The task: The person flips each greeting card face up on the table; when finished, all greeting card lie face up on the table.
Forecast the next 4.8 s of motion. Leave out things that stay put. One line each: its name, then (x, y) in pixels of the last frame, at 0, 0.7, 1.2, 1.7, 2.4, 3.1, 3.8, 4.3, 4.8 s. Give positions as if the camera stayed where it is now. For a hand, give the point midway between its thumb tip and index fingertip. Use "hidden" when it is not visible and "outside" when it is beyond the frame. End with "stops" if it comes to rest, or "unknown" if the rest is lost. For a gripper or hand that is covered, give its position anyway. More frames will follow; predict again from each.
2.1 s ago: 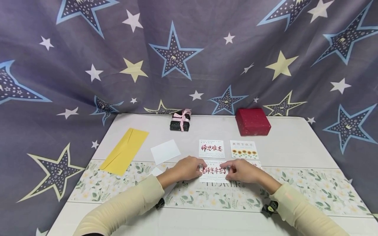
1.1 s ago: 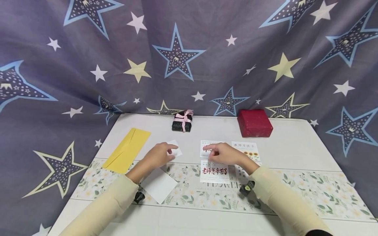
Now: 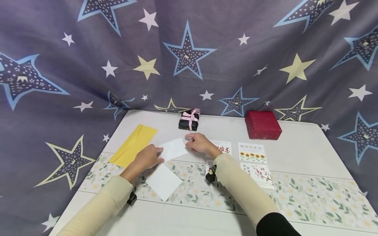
greeting card with pink flowers: (173, 149) (173, 150) (173, 150) (173, 150) (173, 149) (174, 149) (176, 145) (182, 140) (186, 143)
left hand: (160, 154) (160, 154) (160, 154) (160, 154) (160, 154) (158, 153) (160, 145) (166, 141) (172, 140)
right hand: (182, 140) (177, 140) (177, 139) (178, 138) (178, 140) (180, 140) (184, 138) (191, 137) (194, 140)

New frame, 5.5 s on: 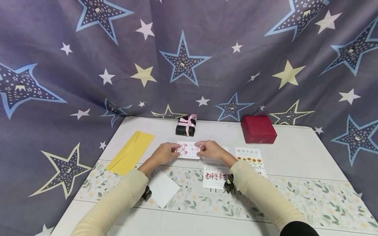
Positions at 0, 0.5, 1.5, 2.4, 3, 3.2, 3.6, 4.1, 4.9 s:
left hand: (177, 149) (177, 151) (172, 153) (151, 171) (146, 180) (146, 182) (147, 185) stops
right hand: (192, 149) (191, 152) (191, 152) (175, 172) (170, 181) stops

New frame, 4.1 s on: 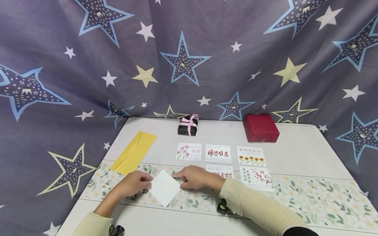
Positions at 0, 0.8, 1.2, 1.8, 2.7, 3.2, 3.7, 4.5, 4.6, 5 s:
greeting card with red calligraphy (桃李满天下): (164, 188) (164, 189) (163, 187) (163, 187) (163, 187) (164, 181) (168, 168) (176, 170) (178, 170) (182, 173)
left hand: (149, 182) (149, 184) (149, 180) (146, 183) (146, 180) (147, 176) (151, 165) (163, 164) (166, 165) (172, 168)
right hand: (172, 181) (171, 182) (172, 183) (172, 184) (172, 184) (175, 173) (174, 165) (183, 168) (184, 168) (188, 172)

